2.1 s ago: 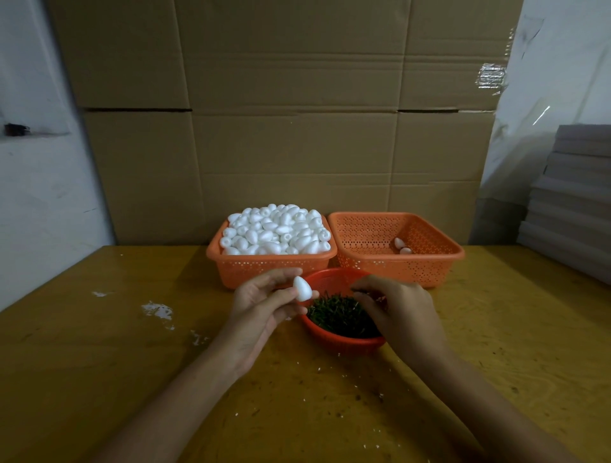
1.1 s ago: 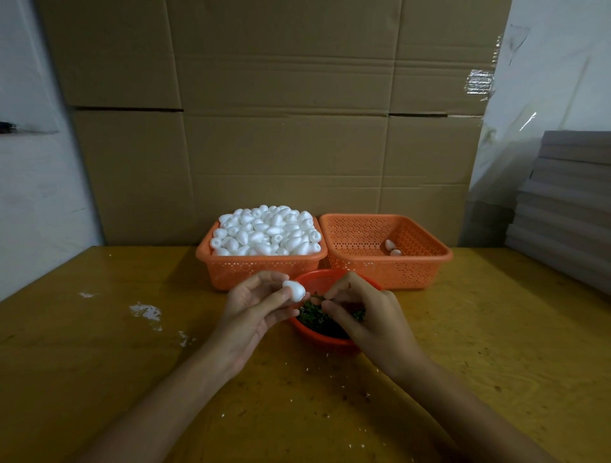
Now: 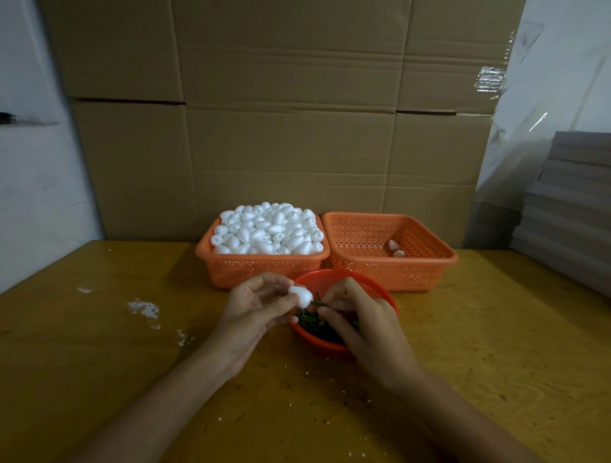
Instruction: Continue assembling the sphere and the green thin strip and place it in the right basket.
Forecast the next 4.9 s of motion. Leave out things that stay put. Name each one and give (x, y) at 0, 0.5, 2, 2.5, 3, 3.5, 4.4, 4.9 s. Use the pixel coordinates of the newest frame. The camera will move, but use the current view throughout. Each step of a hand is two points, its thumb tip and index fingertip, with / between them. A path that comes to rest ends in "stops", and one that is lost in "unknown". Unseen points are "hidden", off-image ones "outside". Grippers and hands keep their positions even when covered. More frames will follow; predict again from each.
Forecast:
white foam egg: (301, 297) (301, 300) (305, 301) (315, 310) (318, 312) (313, 302) (318, 309) (321, 315)
left hand: (299, 295)/(296, 282) (306, 301)/(296, 289) (304, 303)/(298, 289) (321, 310)/(313, 295) (324, 319)/(317, 300) (315, 302)/(310, 289) (318, 318)/(313, 288) (328, 318)/(317, 290)
right hand: (321, 309)/(327, 302) (318, 311)/(323, 308) (317, 313)/(324, 307) (312, 319)/(314, 318) (314, 314)/(318, 313) (307, 323)/(323, 285) (317, 316)/(329, 275) (311, 319)/(322, 279)

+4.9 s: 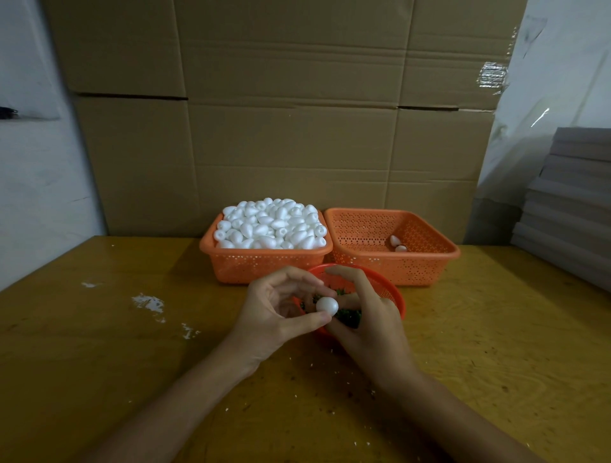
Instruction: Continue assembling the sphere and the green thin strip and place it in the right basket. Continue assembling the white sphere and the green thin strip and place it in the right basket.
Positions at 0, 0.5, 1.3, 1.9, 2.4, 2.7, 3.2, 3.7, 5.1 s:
white foam egg: (327, 307) (322, 296) (308, 283) (310, 286) (347, 254) (405, 224) (398, 245) hidden hidden
thin green strip: hidden hidden (320, 296) (323, 298) (354, 268) (409, 237) (406, 245) hidden hidden
left hand: (333, 310)/(323, 283) (329, 301)/(316, 281) (310, 283)/(299, 254) (310, 289)/(301, 259) (326, 316)/(327, 300) (338, 338)/(339, 321) (337, 339)/(339, 322) (338, 337)/(340, 318) (254, 243)/(261, 239)
right hand: (316, 312)/(327, 272) (312, 319)/(328, 265) (322, 306)/(339, 277) (324, 305)/(331, 297) (355, 278)/(362, 271) (406, 240)/(411, 235) (409, 240)/(409, 238) (376, 257)/(375, 250) (340, 316)/(332, 322)

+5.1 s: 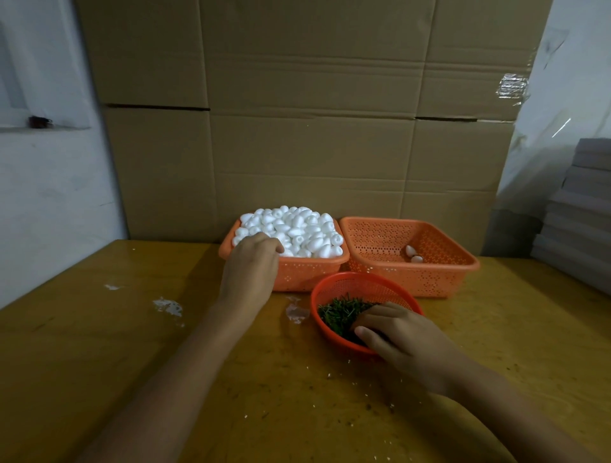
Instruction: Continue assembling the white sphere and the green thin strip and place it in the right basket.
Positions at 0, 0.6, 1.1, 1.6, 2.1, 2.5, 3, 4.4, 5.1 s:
white foam egg: hidden hidden hidden (357, 261) (367, 296) (370, 295) (362, 296) (352, 285) (354, 288)
left hand: (272, 250)/(279, 246) (291, 264)/(293, 248) (283, 255)/(284, 230) (352, 277)/(353, 268) (361, 305)/(355, 276) (366, 313)/(367, 273) (361, 309)/(362, 272) (362, 296)/(354, 268) (362, 301)/(357, 275)
right hand: (358, 327)/(349, 332) (360, 327)/(351, 333) (358, 328)/(350, 330) (369, 300)/(368, 266) (374, 303)/(373, 292) (374, 305)/(376, 287) (375, 302)/(373, 287) (372, 311)/(376, 325) (372, 312)/(371, 320)

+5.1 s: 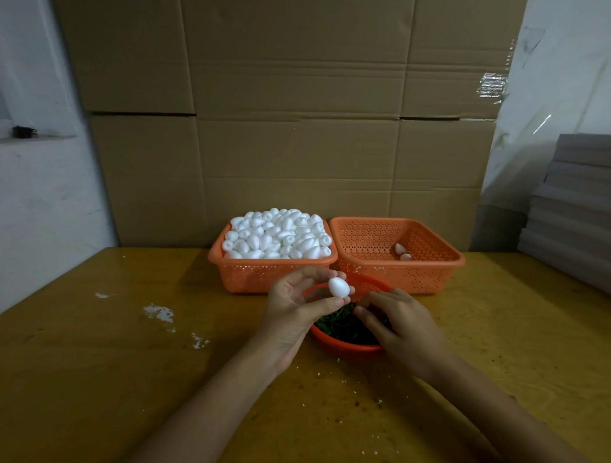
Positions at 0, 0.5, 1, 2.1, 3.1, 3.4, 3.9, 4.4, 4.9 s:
white foam egg: (339, 287) (339, 292) (342, 295) (351, 294) (342, 286) (340, 290) stops
left hand: (348, 300)/(341, 275) (346, 305)/(342, 282) (348, 308)/(341, 278) (355, 304)/(352, 283) (343, 290)/(345, 264) (342, 298)/(346, 280) (342, 303)/(341, 285) stops
right hand: (359, 310)/(359, 318) (359, 310)/(358, 317) (360, 311)/(358, 317) (359, 310)/(353, 311) (358, 312)/(353, 315) (358, 311)/(359, 324) (358, 311)/(368, 329) (357, 312)/(365, 326) (370, 304)/(367, 295)

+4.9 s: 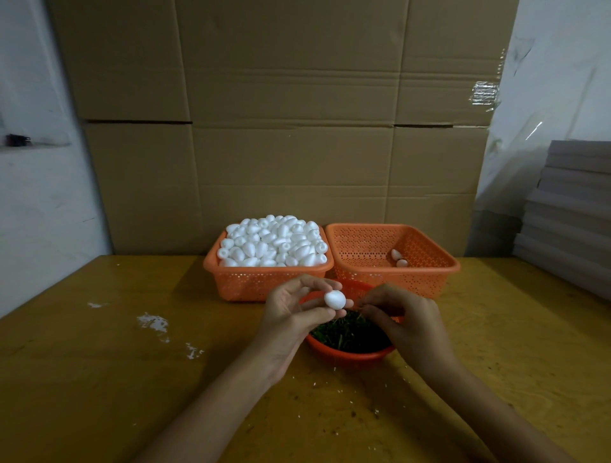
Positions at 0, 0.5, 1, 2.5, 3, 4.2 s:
white foam egg: (335, 300) (334, 285) (337, 290) (341, 298) stops
thin green strip: (355, 308) (353, 295) (352, 301) (357, 300) (355, 301) (345, 311)
left hand: (339, 311)/(334, 292) (334, 290)/(329, 273) (341, 298)/(329, 279) (339, 307)/(334, 292) (339, 303)/(334, 281) (336, 295)/(336, 277)
right hand: (366, 312)/(362, 303) (361, 306)/(359, 300) (359, 312)/(358, 302) (363, 305)/(366, 298) (360, 308)/(363, 299) (345, 321)/(348, 314)

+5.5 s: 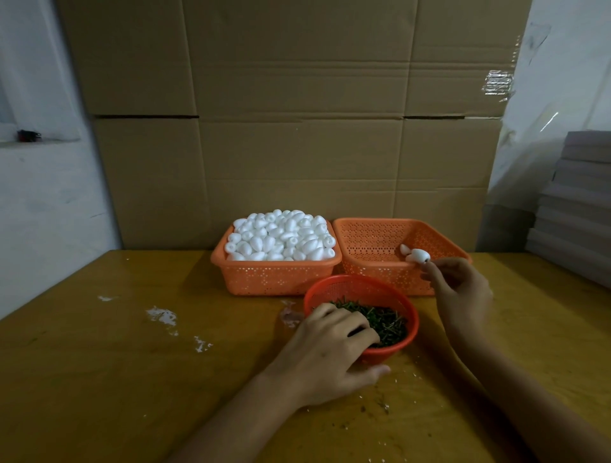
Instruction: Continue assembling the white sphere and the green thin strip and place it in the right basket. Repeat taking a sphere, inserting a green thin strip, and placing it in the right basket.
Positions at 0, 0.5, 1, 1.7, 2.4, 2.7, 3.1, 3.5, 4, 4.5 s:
white foam egg: hidden hidden hidden hidden hidden hidden hidden (312, 237) (336, 276) (350, 284)
left hand: (386, 364)/(373, 336) (385, 363)/(373, 335) (375, 354)/(375, 333) (369, 330)/(362, 339) (324, 257)/(322, 249) (314, 256)/(312, 245) (305, 243)/(298, 223) (314, 238)/(309, 228) (345, 285)/(338, 265) (357, 289)/(349, 273)
right hand: (429, 262)/(432, 263) (422, 264)/(435, 246) (366, 292)/(361, 298) (360, 306)/(367, 336) (351, 312)/(355, 329) (351, 312)/(354, 329) (350, 310)/(355, 329) (351, 312)/(355, 329) (354, 326)/(348, 329) (370, 336)/(362, 332)

